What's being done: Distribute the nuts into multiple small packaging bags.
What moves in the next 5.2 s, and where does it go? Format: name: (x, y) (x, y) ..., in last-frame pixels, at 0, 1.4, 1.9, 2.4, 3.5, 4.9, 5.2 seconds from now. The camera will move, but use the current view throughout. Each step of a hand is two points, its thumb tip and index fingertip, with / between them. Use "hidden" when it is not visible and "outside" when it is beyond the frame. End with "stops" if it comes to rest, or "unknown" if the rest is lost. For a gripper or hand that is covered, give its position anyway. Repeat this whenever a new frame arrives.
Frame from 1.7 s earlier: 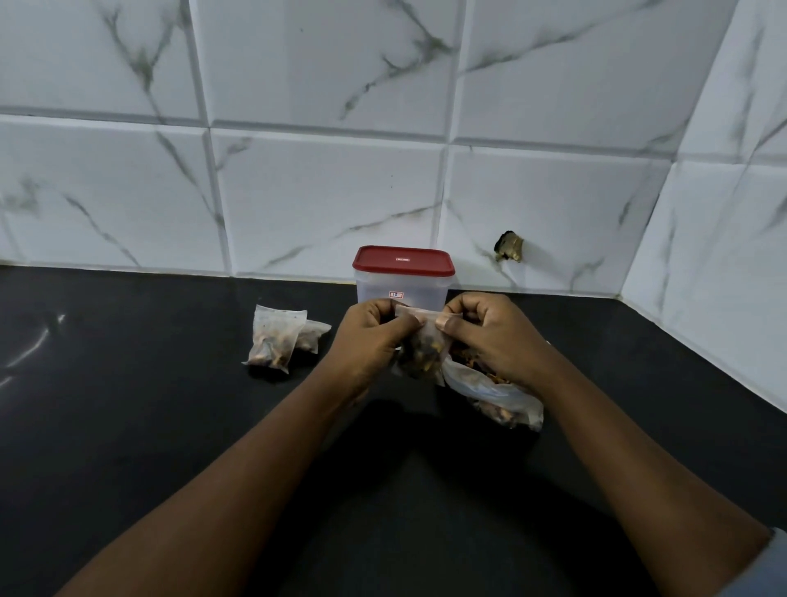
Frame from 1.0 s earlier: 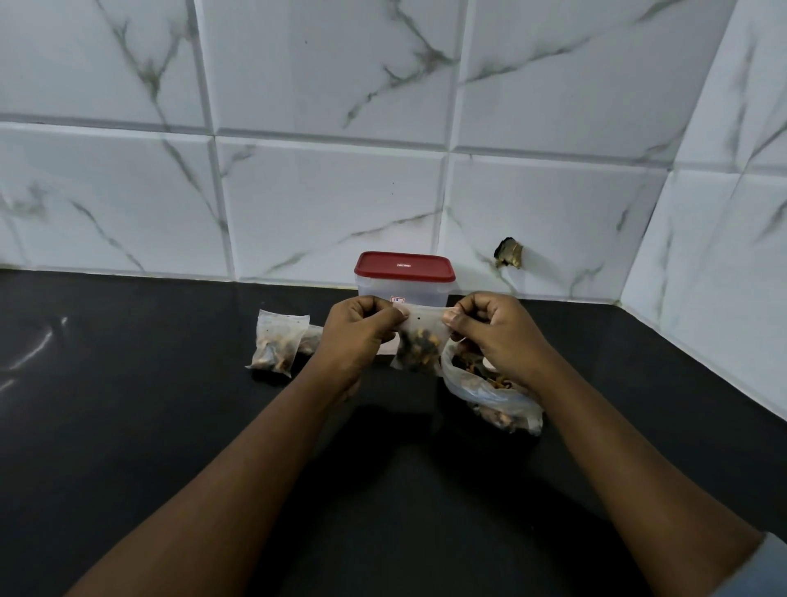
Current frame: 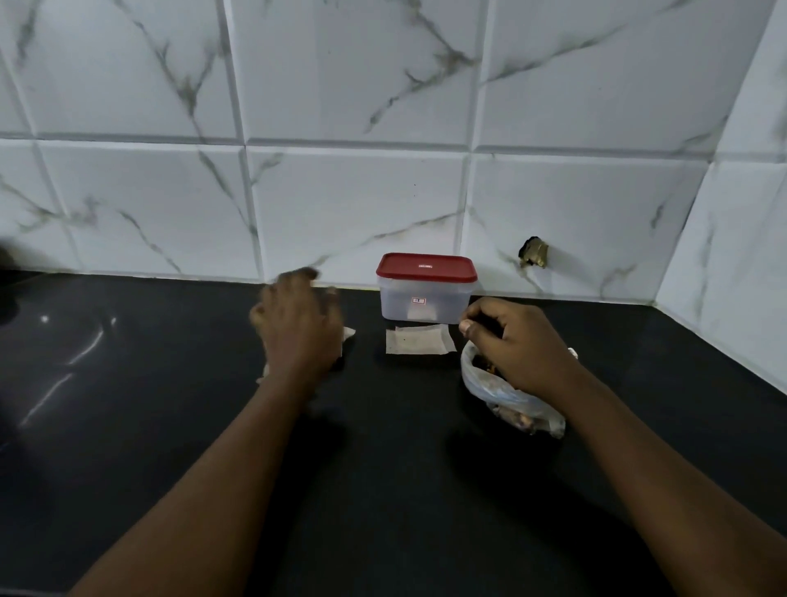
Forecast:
small clear zip bag: (419, 338) (460, 330) (458, 313) (466, 323) (460, 313) stops
left hand: (327, 290)/(312, 276) (439, 303)/(449, 269) (464, 315)/(456, 277) (467, 324)/(457, 275) (464, 308)/(456, 279) (423, 312)/(408, 292) (431, 308)/(418, 277)
right hand: (466, 323)/(461, 327) (468, 306)/(462, 315) (470, 319)/(462, 312) (490, 318)/(475, 313) (470, 321)/(459, 303) (486, 306)/(484, 303) (483, 308)/(481, 305)

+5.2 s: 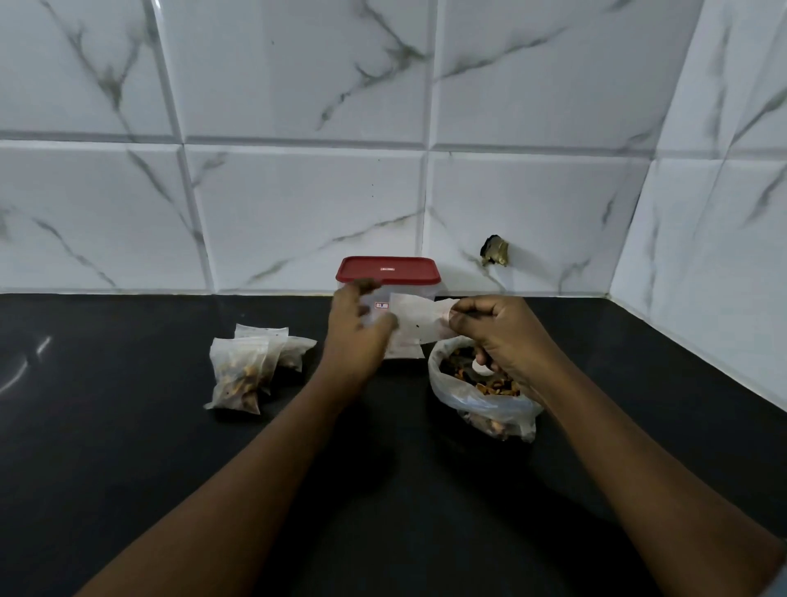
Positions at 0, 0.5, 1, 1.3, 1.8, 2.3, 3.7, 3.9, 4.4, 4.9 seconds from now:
small clear zip bag: (421, 319) (417, 339) (419, 347) (419, 337) (414, 332) (410, 333) (412, 337) (416, 345) stops
small white plastic scoop: (484, 367) (491, 364) (496, 362) (490, 345) (467, 341) (481, 357) (475, 343) (477, 351) (492, 360) (486, 356)
left hand: (394, 316)/(380, 283) (433, 350)/(426, 313) (441, 343)/(420, 332) (441, 346)/(425, 328) (433, 340)/(423, 322) (429, 341)/(418, 322) (430, 346)/(420, 328) (434, 355)/(422, 333) (441, 363)/(431, 338) (443, 360)/(429, 335)
right hand: (448, 313)/(446, 310) (430, 334)/(421, 332) (525, 360)/(513, 350) (517, 350)/(511, 347) (493, 349)/(487, 346) (508, 361)/(502, 358) (490, 344)/(481, 344) (493, 345)/(487, 346) (506, 344)/(496, 349) (508, 346)/(502, 349)

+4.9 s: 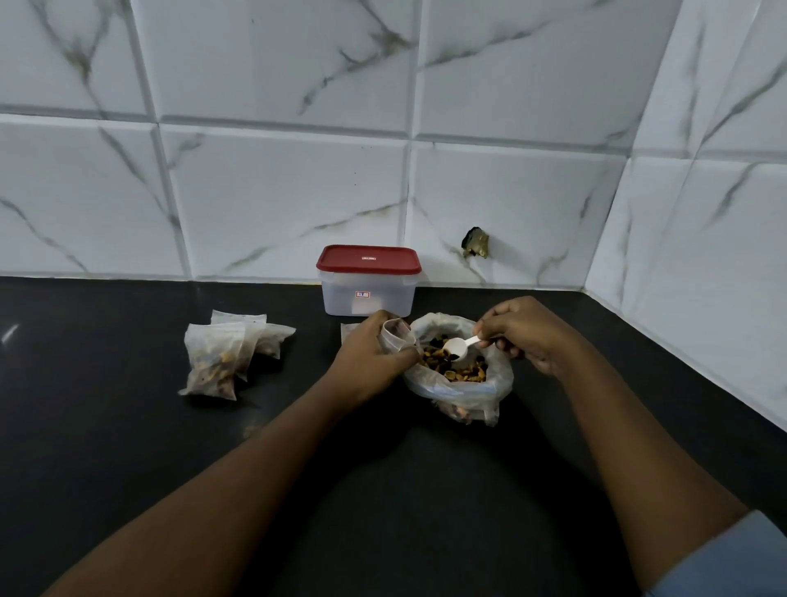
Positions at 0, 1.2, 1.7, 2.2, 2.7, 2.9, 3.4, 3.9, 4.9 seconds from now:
small white plastic scoop: (464, 345) (447, 330) (437, 343) (461, 350) (470, 341) (467, 330) (406, 334) (445, 348) (458, 348)
right hand: (485, 336)/(479, 338) (476, 326)/(465, 322) (458, 343)/(448, 344) (476, 338)/(470, 343) (495, 332)/(486, 334) (489, 327)/(485, 324) (437, 331)/(418, 325) (464, 342)/(455, 348) (479, 338)/(469, 342)

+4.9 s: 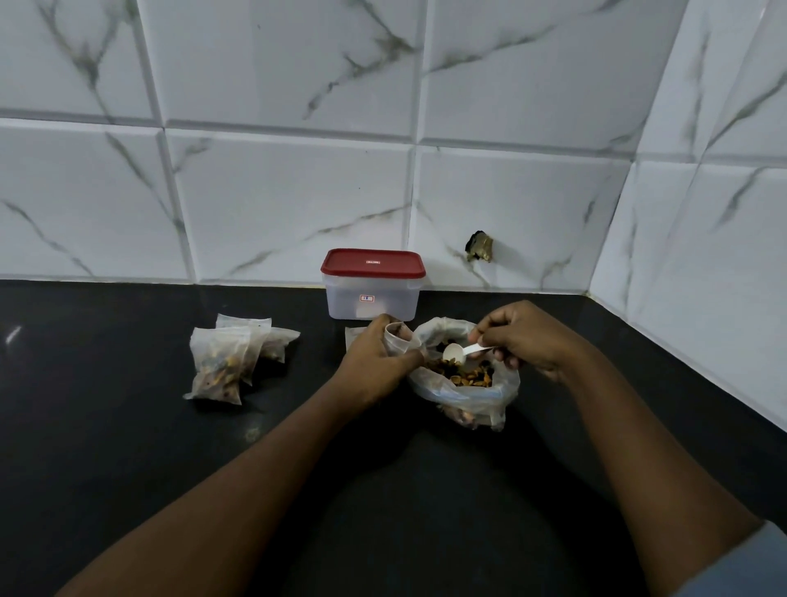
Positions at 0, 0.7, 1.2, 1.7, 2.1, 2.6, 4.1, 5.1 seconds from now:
small white plastic scoop: (464, 352) (471, 349) (425, 327) (454, 346) (463, 344) (471, 353) (420, 327) (473, 356)
right hand: (485, 342)/(474, 346) (497, 344)/(483, 344) (456, 330)/(444, 324) (482, 341)/(465, 342) (482, 335)/(472, 340) (485, 346)/(477, 353) (453, 335)/(436, 323) (487, 338)/(481, 349)

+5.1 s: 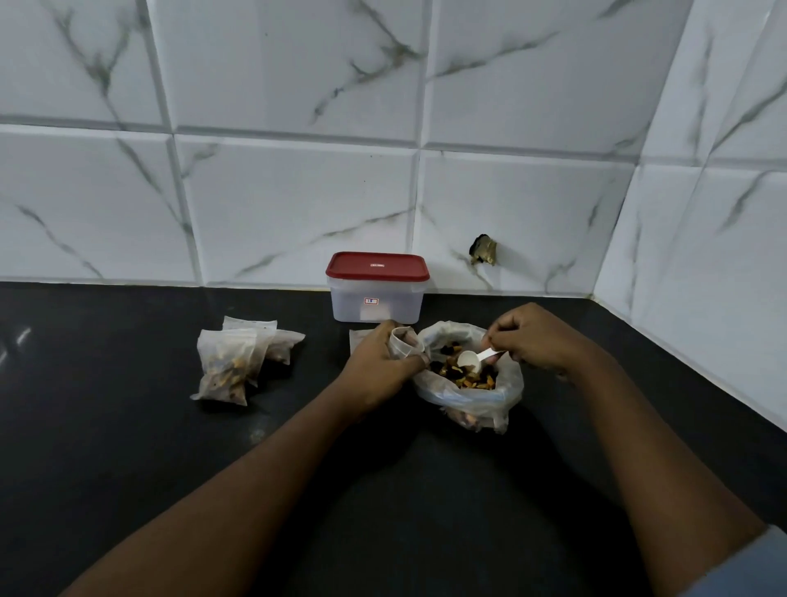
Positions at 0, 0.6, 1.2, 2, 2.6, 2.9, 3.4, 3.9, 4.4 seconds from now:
small white plastic scoop: (476, 358) (452, 321) (460, 353) (476, 352) (415, 345) (456, 351) (464, 355) (462, 352) (465, 346)
right hand: (489, 341)/(483, 352) (481, 323)/(467, 319) (481, 349)/(467, 354) (493, 339)/(482, 346) (449, 348)/(431, 340) (479, 348)/(462, 345) (478, 349)/(468, 355) (475, 342)/(465, 347) (483, 344)/(469, 344)

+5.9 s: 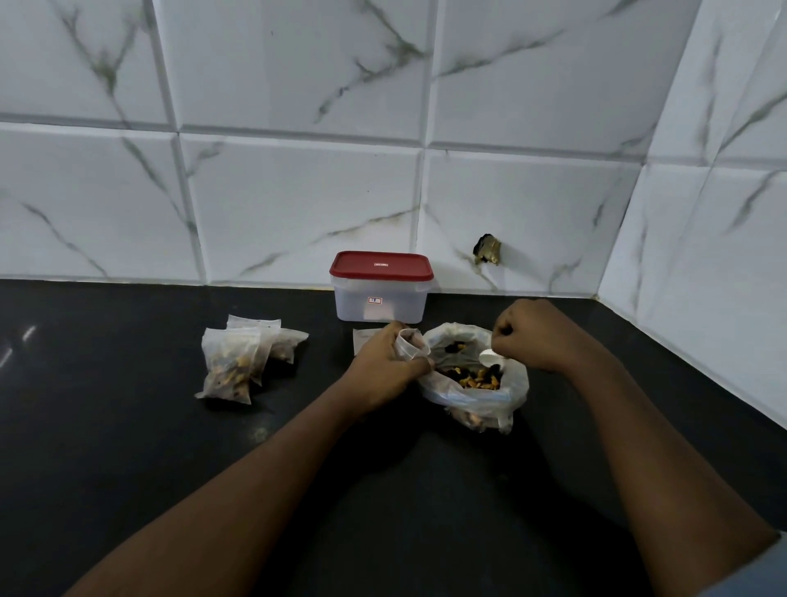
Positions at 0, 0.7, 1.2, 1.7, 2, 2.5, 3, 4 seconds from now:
small white plastic scoop: (493, 356) (481, 354) (476, 334) (452, 327) (473, 363) (479, 359) (491, 358) (484, 350)
right hand: (500, 346)/(499, 358) (490, 338)/(485, 345) (500, 324)/(487, 327) (480, 329)/(462, 319) (498, 358)/(482, 362) (506, 350)/(485, 356) (499, 346)/(492, 354) (491, 341)/(483, 346)

